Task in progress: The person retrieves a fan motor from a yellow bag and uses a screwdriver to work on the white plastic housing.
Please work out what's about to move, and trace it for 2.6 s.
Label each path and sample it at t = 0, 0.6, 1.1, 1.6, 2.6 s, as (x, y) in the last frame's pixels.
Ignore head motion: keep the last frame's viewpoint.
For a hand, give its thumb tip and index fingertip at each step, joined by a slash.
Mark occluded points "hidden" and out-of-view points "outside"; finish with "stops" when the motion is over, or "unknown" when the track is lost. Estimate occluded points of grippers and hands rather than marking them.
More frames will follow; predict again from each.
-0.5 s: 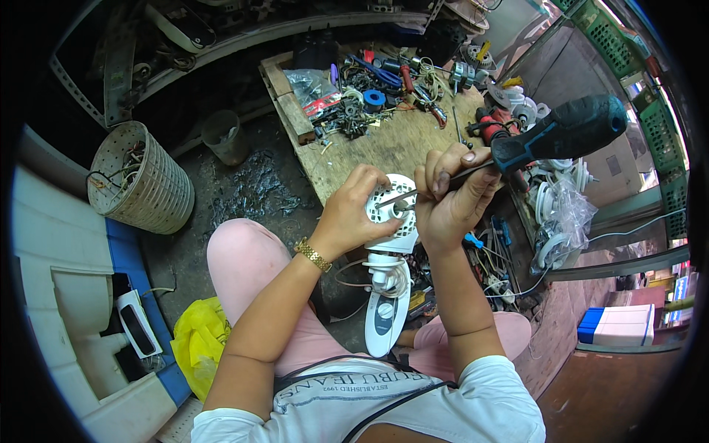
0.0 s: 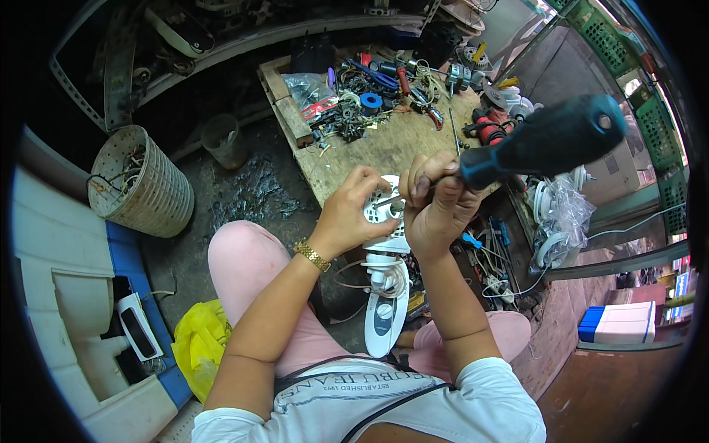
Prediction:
black and blue screwdriver: (510, 152) (505, 134) (502, 141) (461, 121) (402, 180)
left hand: (393, 219)/(386, 190) (395, 222)/(392, 195) (397, 221)/(393, 195) (396, 222)/(392, 196) (371, 233)/(372, 173)
right hand: (463, 186)/(444, 166) (472, 171)/(443, 157) (475, 178)/(439, 157) (430, 204)/(450, 176) (398, 228)/(410, 207)

